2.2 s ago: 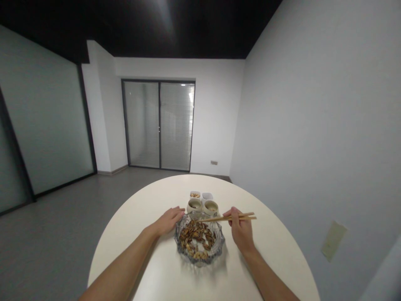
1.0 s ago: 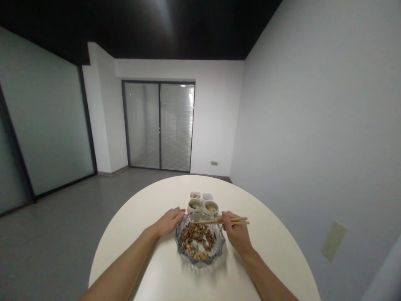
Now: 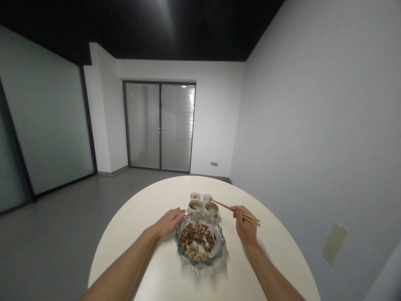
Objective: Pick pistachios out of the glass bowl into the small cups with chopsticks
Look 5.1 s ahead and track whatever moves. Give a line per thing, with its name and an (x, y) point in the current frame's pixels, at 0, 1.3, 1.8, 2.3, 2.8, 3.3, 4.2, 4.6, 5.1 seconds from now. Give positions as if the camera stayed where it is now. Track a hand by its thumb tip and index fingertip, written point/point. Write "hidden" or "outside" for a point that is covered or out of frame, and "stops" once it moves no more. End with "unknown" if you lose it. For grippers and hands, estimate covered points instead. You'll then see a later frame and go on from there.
pair of wooden chopsticks: (236, 212) (232, 223) (223, 224) (226, 225) (220, 221) (217, 228) (230, 208) (219, 195) (225, 200)
right hand: (237, 205)/(229, 210) (243, 210)/(231, 223) (226, 213)/(219, 225) (232, 210)/(222, 224) (224, 212)/(216, 221) (222, 213)/(215, 227) (237, 198)/(227, 206) (222, 187)/(216, 194) (233, 191)/(222, 200)

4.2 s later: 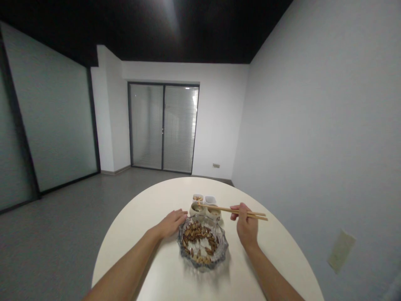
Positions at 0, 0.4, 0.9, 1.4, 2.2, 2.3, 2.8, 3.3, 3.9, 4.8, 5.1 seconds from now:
pair of wooden chopsticks: (234, 212) (223, 198) (229, 204) (224, 222) (226, 219) (227, 219) (241, 212) (241, 209) (238, 209) (227, 219) (219, 221)
right hand: (242, 203)/(231, 209) (226, 190)/(219, 197) (238, 195)/(226, 203) (231, 208)/(222, 221) (230, 207)/(223, 218) (231, 207)/(224, 218) (249, 203)/(237, 208) (247, 202)/(237, 207) (241, 202)/(233, 207) (234, 207)/(224, 218) (224, 211)/(216, 222)

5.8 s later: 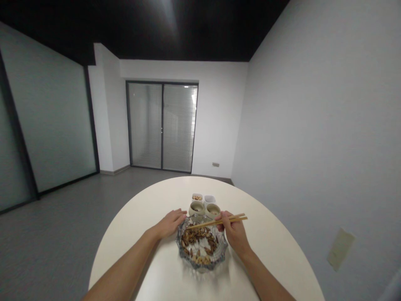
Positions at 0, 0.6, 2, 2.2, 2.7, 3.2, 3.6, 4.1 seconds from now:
pair of wooden chopsticks: (219, 222) (224, 218) (219, 221) (219, 220) (222, 220) (239, 210) (237, 208) (243, 215)
right hand: (222, 210)/(215, 222) (228, 208)/(220, 218) (222, 210)/(216, 221) (222, 209)/(216, 220) (225, 209)/(218, 220) (244, 203)/(234, 208) (242, 201)/(234, 205) (253, 204)/(239, 213)

